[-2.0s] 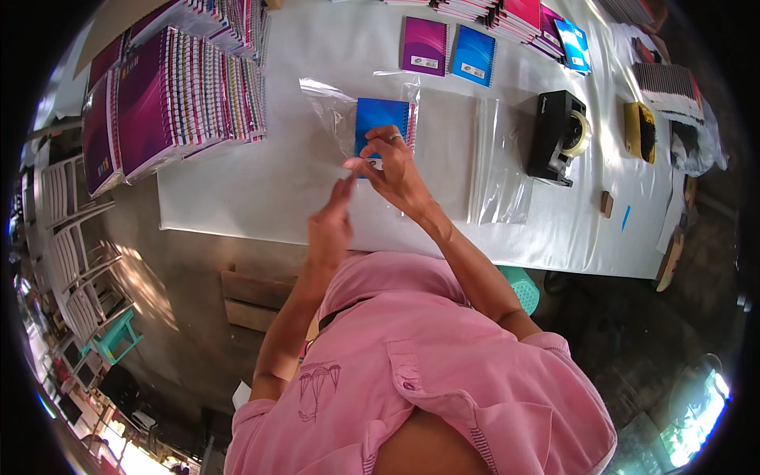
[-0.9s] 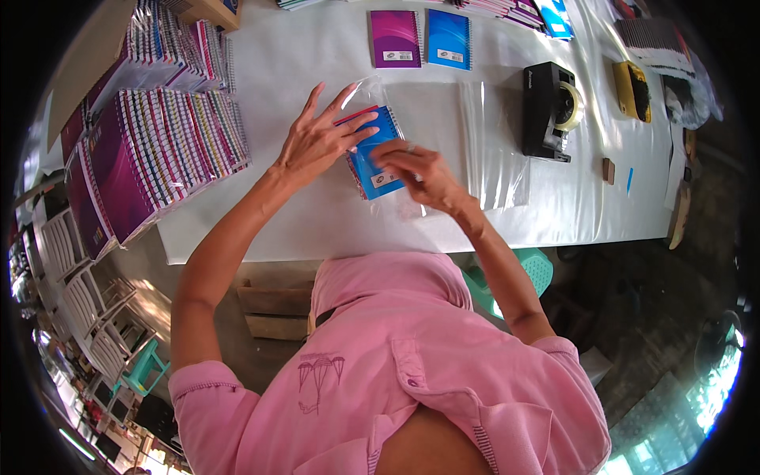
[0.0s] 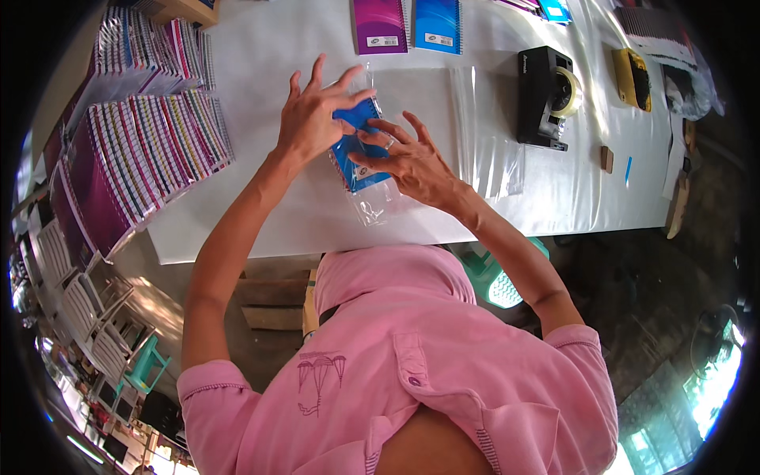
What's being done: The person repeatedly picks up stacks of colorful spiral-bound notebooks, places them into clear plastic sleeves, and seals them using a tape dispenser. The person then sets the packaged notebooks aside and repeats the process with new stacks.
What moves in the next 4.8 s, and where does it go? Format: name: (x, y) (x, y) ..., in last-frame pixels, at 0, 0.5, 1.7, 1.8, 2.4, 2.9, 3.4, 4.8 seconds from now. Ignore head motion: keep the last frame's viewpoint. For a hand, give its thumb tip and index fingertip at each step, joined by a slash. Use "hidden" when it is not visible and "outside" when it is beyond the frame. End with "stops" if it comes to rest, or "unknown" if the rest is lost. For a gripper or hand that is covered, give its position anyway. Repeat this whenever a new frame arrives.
notebook bundle in clear plastic sleeve: (362, 145) (349, 139) (360, 140) (361, 141) (359, 148) (369, 135) (372, 132) (368, 127)
left hand: (341, 120)/(370, 92) (329, 106)/(376, 56) (346, 119)/(376, 49) (332, 122)/(366, 50) (340, 142)/(313, 107) (368, 167)/(324, 87) (355, 119)/(336, 77) (362, 156)/(323, 85)
right hand: (397, 163)/(354, 163) (559, 126)/(554, 129) (358, 145)/(379, 124) (358, 140)/(395, 121) (358, 150)/(378, 107) (400, 134)/(372, 66) (363, 116)/(346, 95) (399, 151)/(386, 82)

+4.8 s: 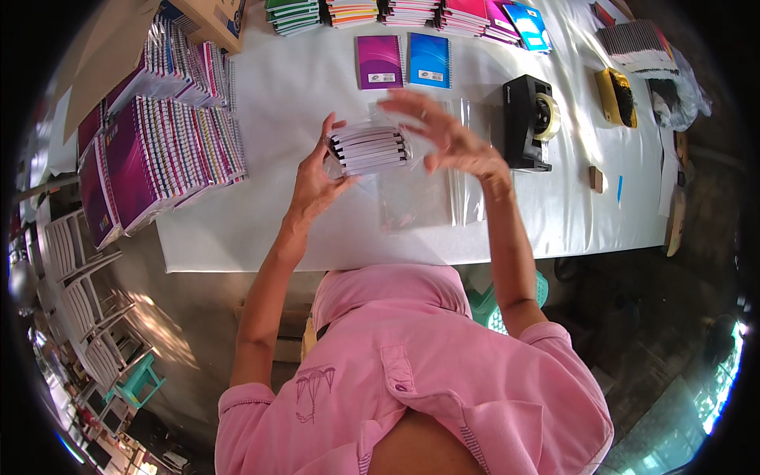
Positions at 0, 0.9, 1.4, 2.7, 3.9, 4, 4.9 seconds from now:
left hand: (363, 178)/(333, 113) (347, 184)/(321, 144) (369, 169)/(361, 135) (365, 176)/(358, 138) (356, 160)/(361, 142) (357, 158)/(359, 141) (352, 140)/(366, 119)
right hand: (394, 168)/(384, 109) (417, 170)/(414, 143) (388, 177)/(369, 155) (412, 173)/(406, 153) (380, 161)/(387, 148) (382, 152)/(388, 144) (377, 136)/(375, 122)

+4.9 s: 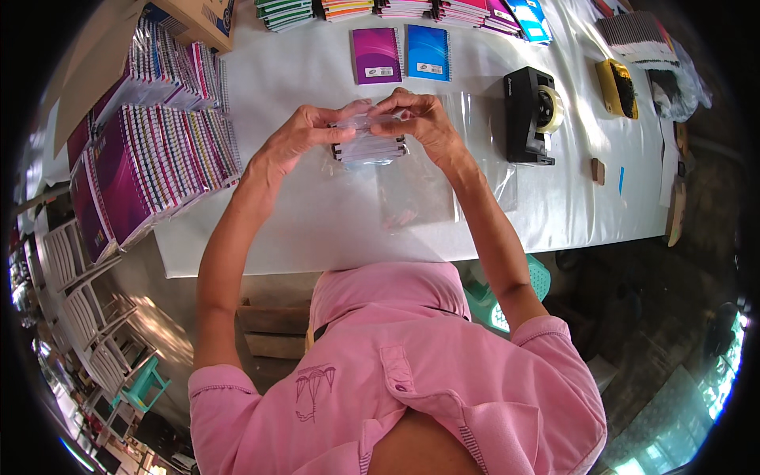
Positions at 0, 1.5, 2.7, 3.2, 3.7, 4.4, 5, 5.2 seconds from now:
notebook bundle in clear plastic sleeve: (369, 141) (368, 147) (360, 148) (354, 164) (354, 159) (353, 163) (355, 153) (354, 153)
left hand: (350, 139)/(363, 117) (333, 160)/(366, 126) (323, 181)/(310, 107) (310, 139)/(314, 101) (323, 193)/(319, 163) (336, 195)/(323, 164) (334, 175)/(345, 158) (339, 164)/(347, 145)
right hand: (376, 135)/(374, 120) (517, 168)/(513, 171) (364, 179)/(370, 128) (400, 165)/(397, 166) (384, 189)/(382, 160) (344, 213)/(349, 191) (365, 181)/(373, 164) (363, 165)/(376, 154)

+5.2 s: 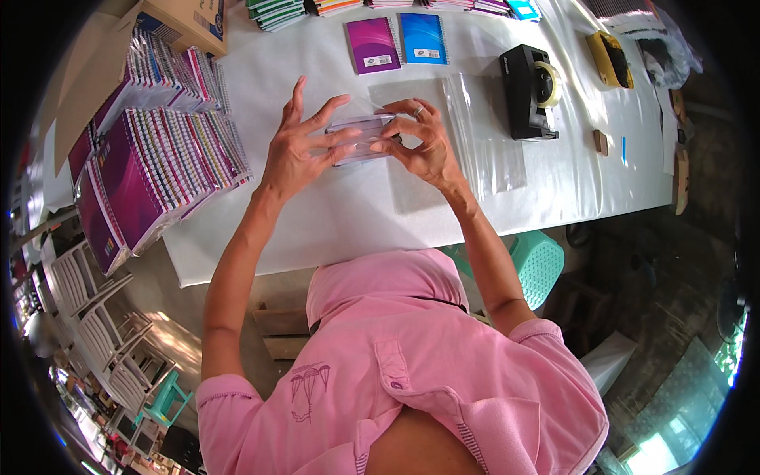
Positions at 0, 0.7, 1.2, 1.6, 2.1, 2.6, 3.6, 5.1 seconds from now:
notebook bundle in clear plastic sleeve: (362, 139) (365, 143) (371, 144) (371, 145) (367, 146) (373, 147) (77, 258) (193, 257)
left hand: (348, 151)/(355, 132) (341, 156)/(360, 121) (335, 168)/(368, 127) (328, 168)/(366, 126) (338, 166)/(371, 128) (367, 159)/(372, 116) (60, 298)/(65, 246) (361, 112)/(369, 82)
right hand: (373, 151)/(385, 138) (375, 134)/(365, 126) (552, 122)/(550, 127) (554, 147)/(547, 143) (396, 147)/(392, 161) (376, 164)/(376, 178) (73, 239)/(90, 174) (496, 13)/outside

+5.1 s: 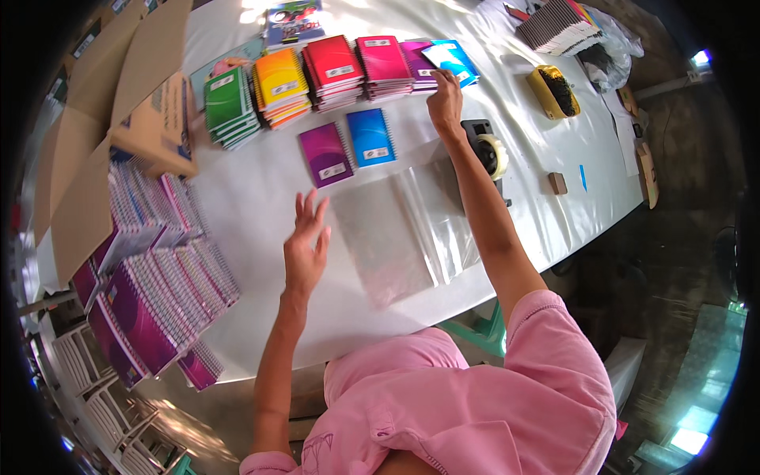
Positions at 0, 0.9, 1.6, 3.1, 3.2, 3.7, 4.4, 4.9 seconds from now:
stack of assorted colorful spiral notebooks: hidden hidden (380, 163) (304, 175) (295, 176) (266, 177) (257, 180) (270, 180)
left hand: (326, 230)/(328, 201) (359, 202)/(355, 175) (369, 157)/(376, 148) (270, 179)/(286, 164) (271, 177)/(287, 162) (248, 182)/(262, 169) (239, 188)/(250, 175) (247, 189)/(262, 177)
right hand: (436, 90)/(427, 73) (417, 77)/(439, 69) (388, 74)/(372, 59) (300, 92)/(279, 86) (311, 91)/(288, 83) (246, 116)/(231, 108) (249, 116)/(238, 109) (267, 115)/(247, 109)

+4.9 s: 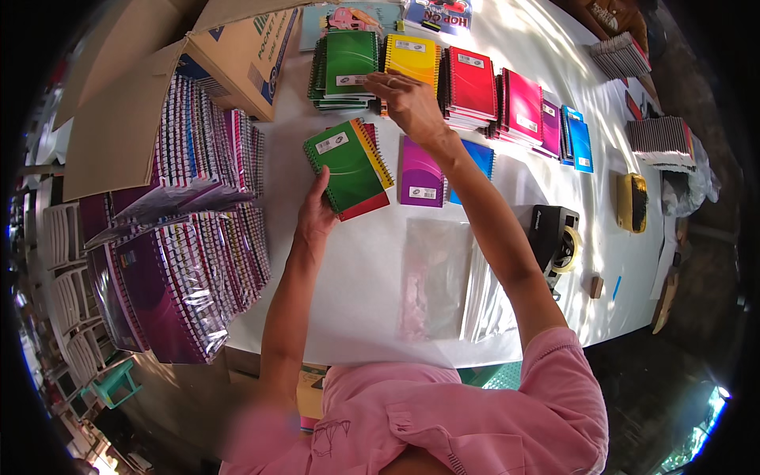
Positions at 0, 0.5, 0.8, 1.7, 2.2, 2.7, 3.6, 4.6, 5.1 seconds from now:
stack of assorted colorful spiral notebooks: (349, 167) (358, 167) (361, 166) (397, 166) (440, 194) (451, 195) (464, 251) (437, 270) (446, 275)
left hand: (323, 168)/(339, 158) (325, 167)/(349, 155) (335, 169)/(352, 158) (369, 163)/(385, 153) (406, 179)/(431, 173) (414, 175)/(442, 175) (449, 275)/(452, 213) (419, 292)/(409, 236) (428, 290)/(414, 253)
right hand: (380, 99)/(362, 81) (393, 84)/(369, 69) (406, 154)/(387, 141) (488, 111)/(476, 98) (496, 123)/(502, 107) (523, 157)/(508, 143) (474, 272)/(478, 224) (422, 298)/(457, 249) (445, 306)/(464, 258)

